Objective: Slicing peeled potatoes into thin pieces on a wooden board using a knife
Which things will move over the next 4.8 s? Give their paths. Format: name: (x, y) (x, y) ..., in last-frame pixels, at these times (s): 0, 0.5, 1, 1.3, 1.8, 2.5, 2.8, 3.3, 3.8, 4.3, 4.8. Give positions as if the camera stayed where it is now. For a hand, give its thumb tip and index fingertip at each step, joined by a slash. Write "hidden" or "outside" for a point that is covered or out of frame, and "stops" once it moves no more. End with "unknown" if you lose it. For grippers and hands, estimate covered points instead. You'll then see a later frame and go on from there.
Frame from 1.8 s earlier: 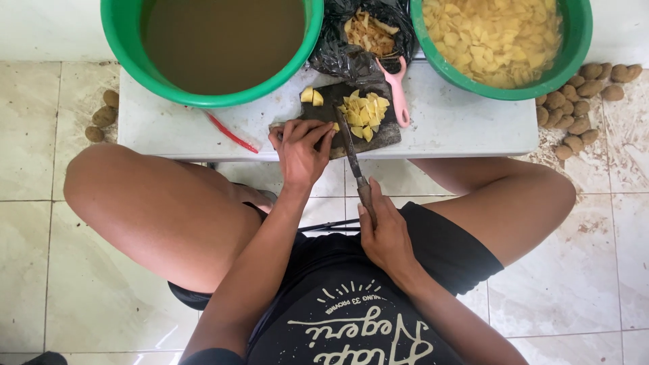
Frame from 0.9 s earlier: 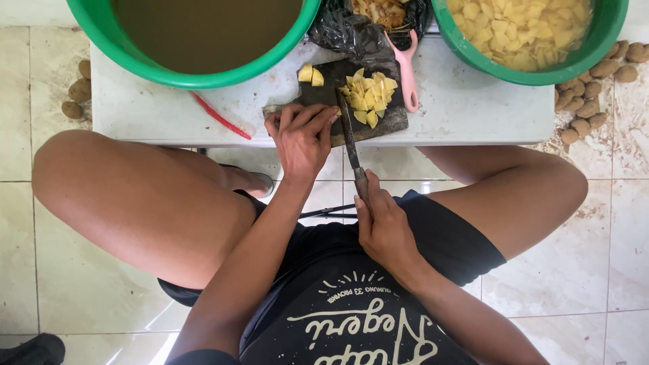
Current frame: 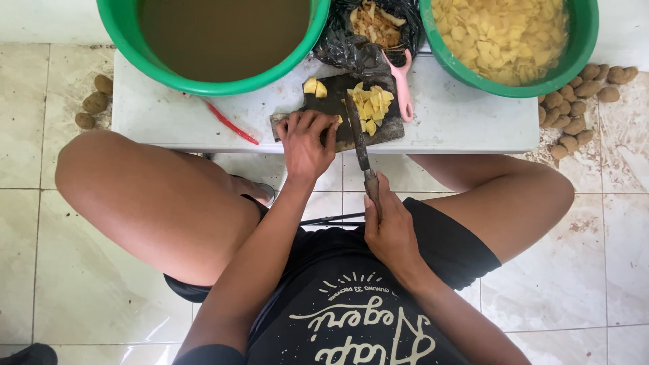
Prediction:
dark kitchen knife: (363, 160) (358, 162) (357, 162) (350, 155) (359, 163) (349, 157) (347, 154) (362, 160) (354, 163) (347, 158) (364, 166)
right hand: (366, 199)/(377, 171) (363, 203)/(371, 175) (360, 204)/(367, 176) (353, 194)/(360, 169) (363, 203)/(372, 175) (351, 199)/(359, 171) (349, 194)/(357, 166) (365, 200)/(373, 171) (360, 207)/(368, 178) (351, 198)/(358, 171) (369, 212)/(378, 183)

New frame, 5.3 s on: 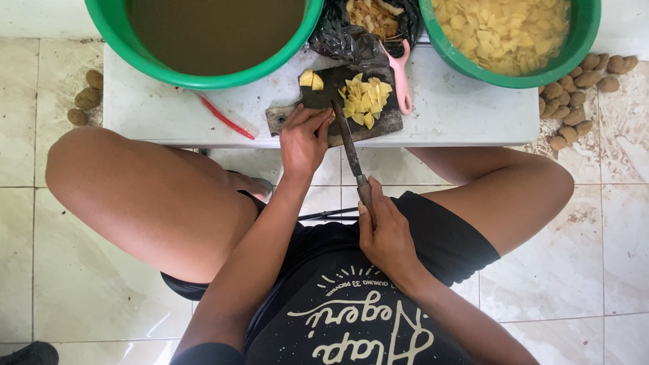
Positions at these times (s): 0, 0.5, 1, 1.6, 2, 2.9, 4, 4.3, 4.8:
right hand: (360, 205)/(367, 174) (349, 198)/(357, 169) (368, 204)/(375, 174) (359, 205)/(365, 175) (351, 196)/(357, 166) (363, 208)/(369, 177) (349, 199)/(357, 170) (365, 203)/(373, 173) (358, 209)/(364, 180)

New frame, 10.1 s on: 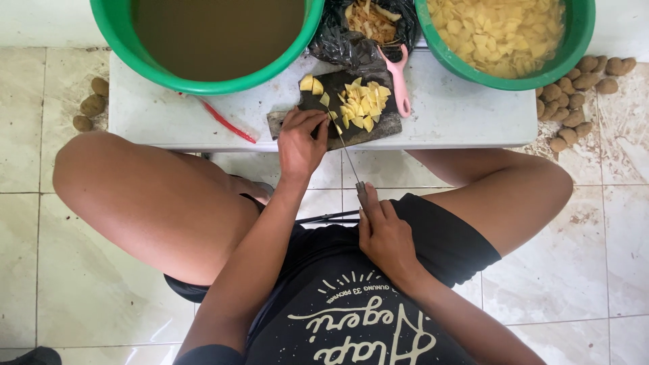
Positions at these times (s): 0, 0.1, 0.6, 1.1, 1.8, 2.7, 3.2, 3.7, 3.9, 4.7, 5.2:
right hand: (363, 213)/(366, 185) (367, 216)/(371, 188) (364, 218)/(367, 187) (360, 213)/(362, 182) (363, 217)/(366, 187) (371, 221)/(374, 191) (366, 216)/(366, 186) (366, 214)/(366, 185) (364, 212)/(364, 183) (367, 216)/(368, 186) (360, 201)/(359, 173)

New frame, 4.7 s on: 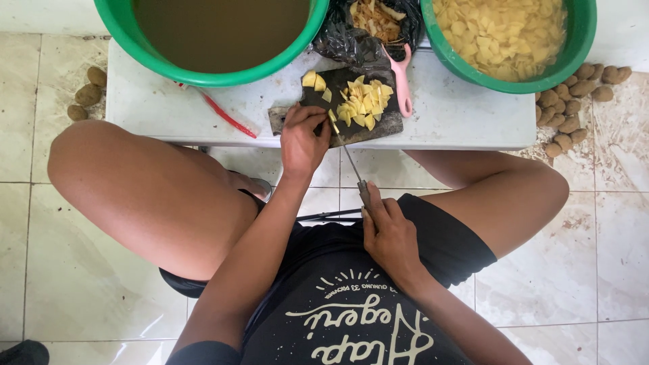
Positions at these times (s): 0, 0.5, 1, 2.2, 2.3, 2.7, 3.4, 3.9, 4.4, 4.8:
dark kitchen knife: (356, 170) (351, 162) (362, 165) (359, 150) (359, 148) (402, 146) (417, 153) stops
left hand: (329, 118)/(328, 116) (327, 119)/(325, 115) (332, 118)/(328, 114) (308, 120)/(313, 89) (308, 119)/(316, 90) (383, 140)/(387, 118) (395, 144)/(396, 125) (392, 133)/(386, 119) (388, 123)/(384, 111) (361, 112)/(357, 88)
right hand: (366, 213)/(368, 183) (360, 199)/(360, 171) (369, 211)/(377, 180) (363, 188)/(373, 162) (365, 187)/(377, 161) (413, 181)/(417, 154) (435, 189)/(432, 168) (431, 189)/(429, 170) (434, 189)/(431, 167) (431, 193)/(436, 166)

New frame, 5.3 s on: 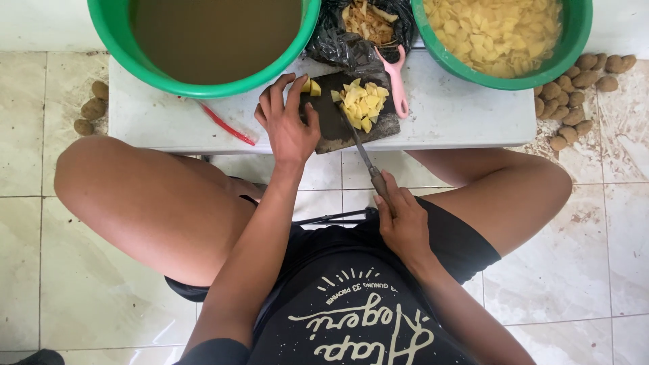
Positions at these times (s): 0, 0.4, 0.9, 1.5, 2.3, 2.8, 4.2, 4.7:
dark kitchen knife: (364, 155) (362, 152) (363, 149) (355, 151) (355, 158) (355, 157) (352, 162) (346, 158)
peeled potato chunk: (315, 89) (316, 91) (315, 99) (322, 109) (325, 109) (324, 106) (330, 113) (330, 114)
left hand: (308, 108)/(306, 79) (315, 103)/(316, 82) (321, 109)/(314, 109) (317, 119)/(314, 111) (321, 113)/(326, 102) (323, 111)/(325, 100) (330, 118)/(333, 114) (331, 117)/(334, 113)
right hand: (378, 196)/(383, 171) (373, 192)/(379, 166) (372, 188)/(381, 161) (361, 190)/(370, 162) (361, 198)/(369, 170) (362, 193)/(372, 169) (357, 203)/(367, 174) (348, 197)/(357, 171)

